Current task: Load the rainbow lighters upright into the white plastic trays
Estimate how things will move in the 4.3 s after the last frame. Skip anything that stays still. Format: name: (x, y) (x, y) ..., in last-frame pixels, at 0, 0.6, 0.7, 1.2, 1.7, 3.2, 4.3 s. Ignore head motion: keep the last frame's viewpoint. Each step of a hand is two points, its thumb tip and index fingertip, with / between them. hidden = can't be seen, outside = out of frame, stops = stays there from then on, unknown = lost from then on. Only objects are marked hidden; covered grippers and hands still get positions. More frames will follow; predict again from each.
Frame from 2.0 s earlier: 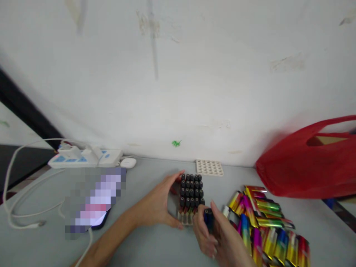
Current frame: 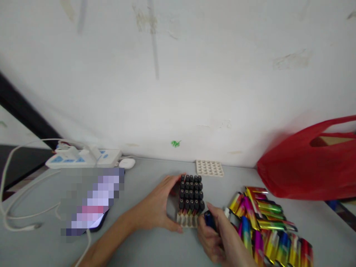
blue rainbow lighter: (210, 221) (213, 219) (211, 219) (201, 229) (187, 232) (182, 216) (182, 216)
silver and gold lighter: (227, 213) (227, 213) (227, 213) (227, 213) (227, 213) (221, 226) hidden
right hand: (202, 204)/(209, 234) (204, 203)/(210, 232) (205, 201)/(209, 234) (196, 237)/(190, 230) (179, 241)/(178, 228) (220, 207)/(227, 221) unknown

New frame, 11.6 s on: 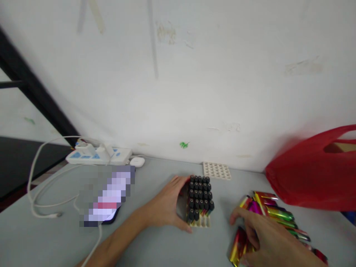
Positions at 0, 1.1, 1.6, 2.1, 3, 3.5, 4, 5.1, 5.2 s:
red and gold lighter: (238, 245) (236, 202) (232, 215) (228, 216) (223, 215) (225, 215) (227, 207) (207, 220) (206, 219)
right hand: (251, 261)/(232, 230) (238, 189)/(222, 188) (225, 196)/(220, 213) (224, 197)/(210, 223) (215, 199)/(223, 226) (215, 199)/(224, 225) (226, 194)/(216, 207) (209, 230)/(200, 217) (209, 228)/(200, 215)

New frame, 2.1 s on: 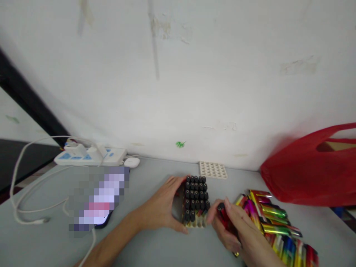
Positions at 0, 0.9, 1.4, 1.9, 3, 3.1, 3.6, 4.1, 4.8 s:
red and gold lighter: (225, 217) (220, 215) (222, 216) (224, 207) (204, 221) (203, 220) (202, 219) (198, 216) (198, 216)
right hand: (221, 197)/(207, 224) (212, 199)/(220, 227) (212, 199)/(221, 226) (223, 194)/(213, 207) (206, 231)/(197, 218) (206, 229)/(197, 216) (202, 226)/(195, 215) (199, 220)/(195, 215) (231, 195)/(232, 192)

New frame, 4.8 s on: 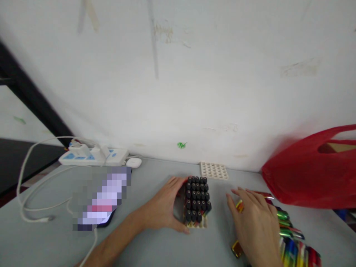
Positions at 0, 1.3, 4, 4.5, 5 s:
copper and gold lighter: (240, 205) (217, 205) (225, 210) (211, 211) (205, 215)
right hand: (231, 196)/(233, 193) (216, 204)/(205, 197) (227, 198)/(216, 210) (212, 213)/(208, 209) (207, 215)/(205, 211)

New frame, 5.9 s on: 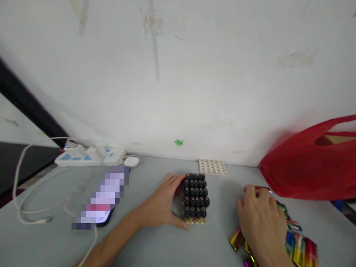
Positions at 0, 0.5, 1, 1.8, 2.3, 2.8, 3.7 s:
magenta and gold lighter: hidden hidden hidden (222, 193) (226, 195) (224, 200) (221, 209)
left hand: (192, 233)/(192, 177) (192, 233)/(193, 177) (192, 234)/(192, 177) (191, 233)/(192, 177) (191, 231)/(192, 178) (189, 231)/(190, 174) (180, 230)/(189, 171)
right hand: (246, 197)/(247, 196) (242, 200)/(243, 197) (246, 202)/(237, 199) (221, 193)/(220, 187) (221, 188)/(219, 200) unknown

